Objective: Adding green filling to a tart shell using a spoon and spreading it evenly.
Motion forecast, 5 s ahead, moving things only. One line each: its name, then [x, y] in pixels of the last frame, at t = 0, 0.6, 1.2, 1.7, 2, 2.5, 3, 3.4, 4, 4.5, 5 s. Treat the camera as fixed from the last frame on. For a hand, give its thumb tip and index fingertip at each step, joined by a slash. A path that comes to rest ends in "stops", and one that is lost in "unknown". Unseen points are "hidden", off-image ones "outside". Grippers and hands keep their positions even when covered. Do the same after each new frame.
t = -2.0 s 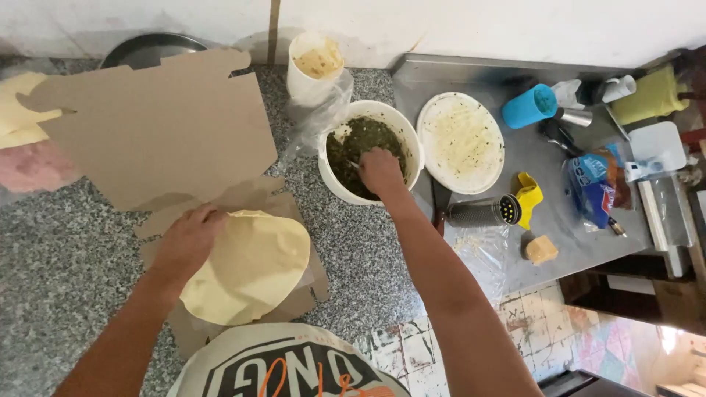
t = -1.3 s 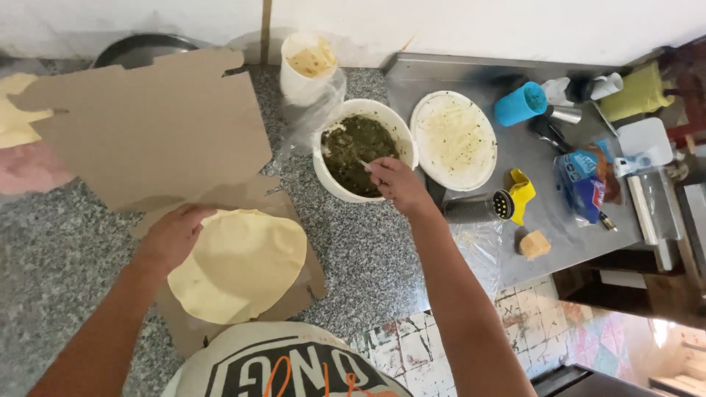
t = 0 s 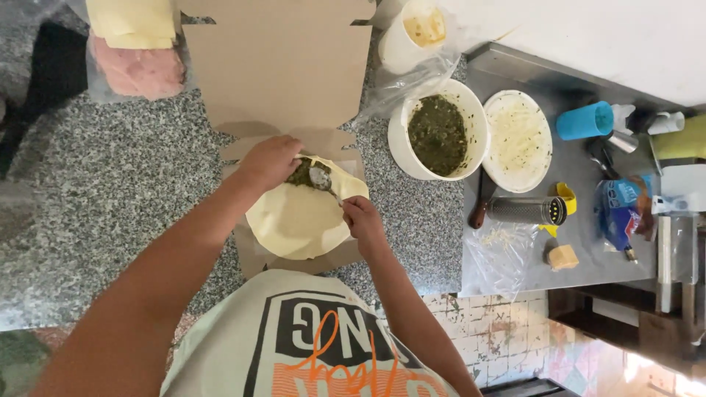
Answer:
metal spoon: [333, 193] [319, 192] [328, 190] [339, 194] [331, 193] [302, 192] [335, 200] [332, 199] [362, 205] [455, 156] [451, 159]
unfolded cardboard pizza box: [287, 119] [287, 119] [287, 119] [287, 119] [287, 119] [287, 119] [287, 119] [287, 119] [278, 121] [257, 135] [230, 156]
left hand: [299, 159]/[297, 154] [301, 154]/[293, 159] [307, 158]/[297, 160] [315, 149]/[302, 159] [294, 141]/[282, 154] [281, 159]/[284, 151] [275, 169]/[276, 160] [266, 178]/[267, 166] [250, 200]/[250, 176] [254, 245]/[248, 208] [248, 242]/[241, 228]
right hand: [346, 206]/[341, 205] [326, 204]/[322, 204] [334, 202]/[331, 203] [346, 208]/[341, 205] [337, 206]/[333, 205] [312, 206]/[307, 208] [343, 215]/[337, 214] [341, 216]/[334, 215] [375, 229]/[366, 225] [463, 171]/[463, 161] [407, 225]/[407, 207]

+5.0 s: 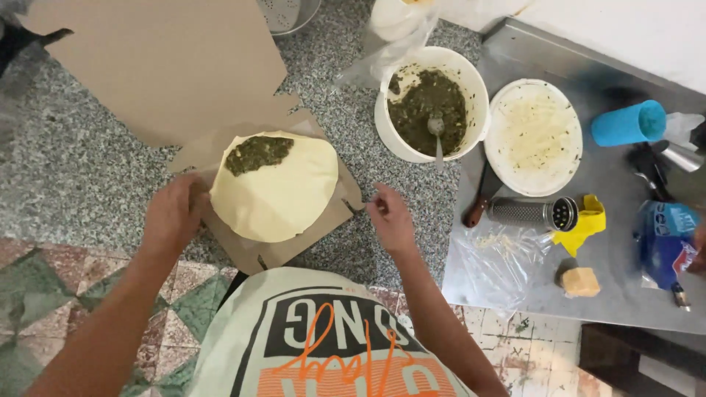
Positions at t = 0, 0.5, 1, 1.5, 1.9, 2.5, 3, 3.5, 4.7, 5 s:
metal spoon: [438, 137] [438, 137] [438, 137] [438, 137] [438, 137] [438, 137] [438, 137] [446, 134] [433, 130] [427, 124]
left hand: [205, 195]/[200, 180] [286, 133]/[281, 138] [288, 131]/[297, 116] [293, 139]/[296, 122] [299, 144]/[306, 129] [299, 134]/[302, 132] [305, 135]/[313, 129] [304, 131]/[313, 121] [297, 126]/[293, 125] [297, 122]/[293, 123]
right hand: [373, 203]/[377, 184] [305, 144]/[304, 137] [301, 144]/[301, 140] [298, 140]/[308, 131] [309, 146]/[316, 141] [318, 152]/[325, 148] [336, 157]/[340, 152] [450, 145]/[452, 153] [432, 121]/[424, 118] [447, 142]/[435, 132]

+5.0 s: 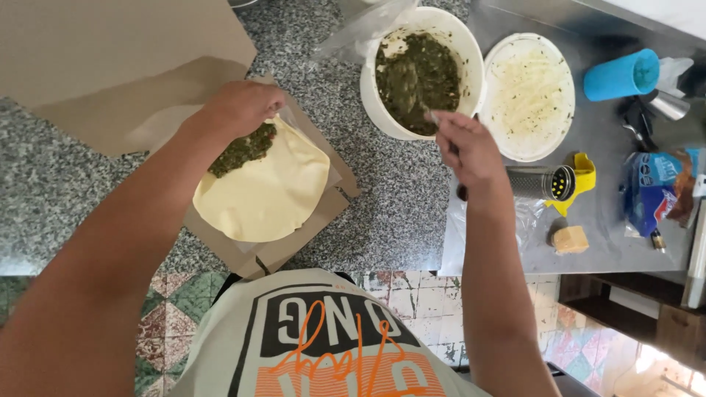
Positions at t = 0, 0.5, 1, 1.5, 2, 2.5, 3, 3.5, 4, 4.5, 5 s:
metal spoon: [422, 105] [308, 152] [306, 168] [313, 164] [277, 165] [247, 176] [311, 160] [429, 116] [424, 113] stops
unfolded cardboard pizza box: [185, 101] [185, 101] [185, 101] [185, 101] [185, 101] [185, 101] [186, 102] [179, 113] [163, 159] [165, 147] [165, 147]
round pastry tart shell: [261, 179] [261, 179] [261, 179] [261, 179] [261, 179] [261, 179] [260, 179] [264, 179] [279, 179] stops
left hand: [276, 110]/[271, 110] [268, 113]/[272, 116] [276, 110]/[278, 112] [272, 112]/[271, 119] [208, 127]/[205, 124] [199, 152]/[200, 147] [183, 175]/[186, 160] [176, 214]/[178, 183] [219, 251]/[212, 219] [277, 130]/[277, 123] [281, 132]/[268, 134]
right hand: [445, 125]/[431, 113] [327, 170]/[309, 160] [318, 182]/[308, 178] [321, 177]/[311, 172] [287, 180]/[277, 175] [259, 189]/[248, 185] [323, 181]/[314, 171] [445, 134]/[459, 116] [326, 143]/[324, 119] [304, 138]/[304, 136] [300, 123]/[299, 121]

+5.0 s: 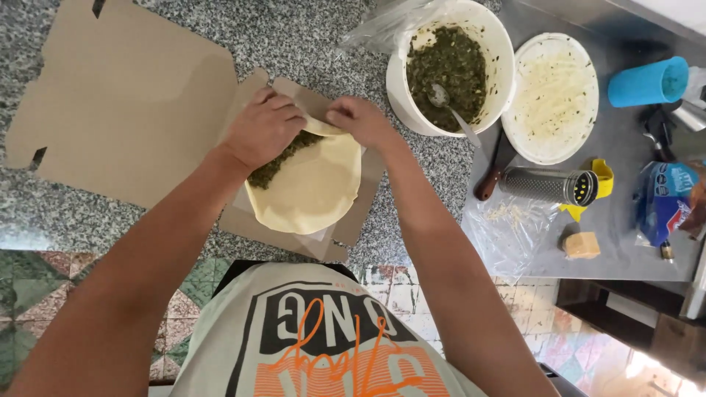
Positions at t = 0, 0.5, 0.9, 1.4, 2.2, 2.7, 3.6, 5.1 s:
left hand: [309, 123]/[295, 124] [289, 118]/[292, 129] [289, 114]/[295, 125] [302, 109]/[314, 109] [304, 110]/[310, 104] [317, 112]/[317, 103] [326, 121]/[325, 125] [340, 130]/[337, 127]
right hand: [329, 115]/[327, 112] [321, 92]/[324, 102] [314, 101]/[324, 107] [325, 114]/[324, 109] [330, 122]/[325, 119] [338, 127]/[339, 119] [348, 127]/[346, 123] [342, 141]/[348, 137]

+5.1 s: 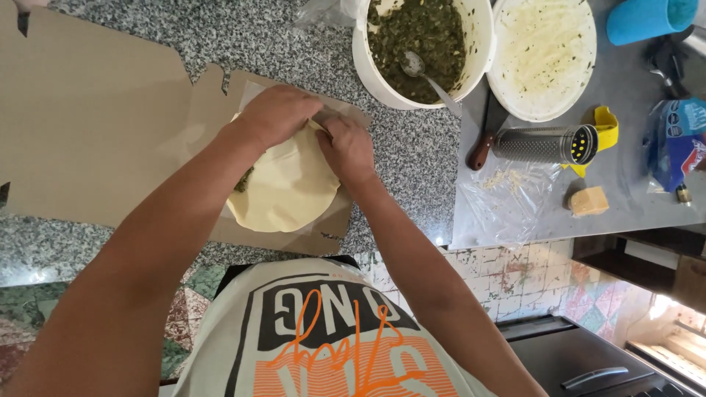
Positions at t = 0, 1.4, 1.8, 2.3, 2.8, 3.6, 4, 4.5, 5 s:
metal spoon: [431, 83] [438, 68] [406, 77] [432, 72] [337, 154] [313, 164] [314, 155] [299, 150] [289, 154]
left hand: [312, 118]/[309, 115] [293, 105]/[294, 88] [289, 103]/[295, 86] [286, 102]/[293, 89] [288, 98]/[293, 93] [290, 100]/[299, 90] [289, 101]/[297, 94] [254, 119]/[249, 103] [265, 107]/[256, 105]
right hand: [315, 130]/[321, 125] [445, 72]/[441, 78] [410, 79]/[404, 75] [445, 76]/[435, 72] [353, 172]/[347, 158] [321, 180]/[311, 165] [326, 180]/[317, 164] [308, 168]/[300, 156] [301, 173]/[290, 164]

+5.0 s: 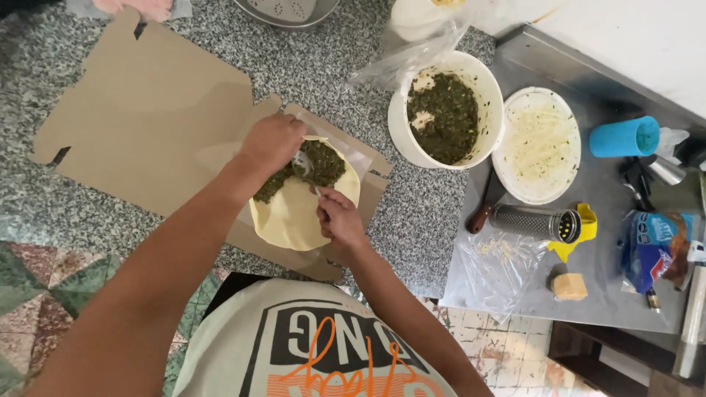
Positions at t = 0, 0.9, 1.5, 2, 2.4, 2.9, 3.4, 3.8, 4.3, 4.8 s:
metal spoon: [312, 183] [313, 182] [453, 147] [442, 143] stops
unfolded cardboard pizza box: [213, 150] [213, 150] [213, 150] [213, 150] [193, 159] [186, 176] [174, 174] stops
round pastry tart shell: [304, 193] [304, 193] [304, 193] [304, 193] [301, 189] [287, 169] stops
left hand: [304, 139]/[296, 136] [271, 152]/[268, 144] [236, 192]/[242, 184] [83, 180]/[56, 178] [87, 206]/[77, 216] [122, 277]/[136, 303] [303, 132]/[305, 123] [308, 123]/[306, 126] [313, 120]/[321, 113] [316, 128]/[321, 121]
right hand: [323, 200]/[313, 190] [322, 198]/[313, 188] [462, 178]/[459, 163] [400, 223]/[411, 214] [362, 212]/[361, 198] [357, 163]/[362, 139] [320, 130]/[320, 126] [319, 133]/[320, 130] [315, 137]/[316, 132] [315, 136]/[327, 131]

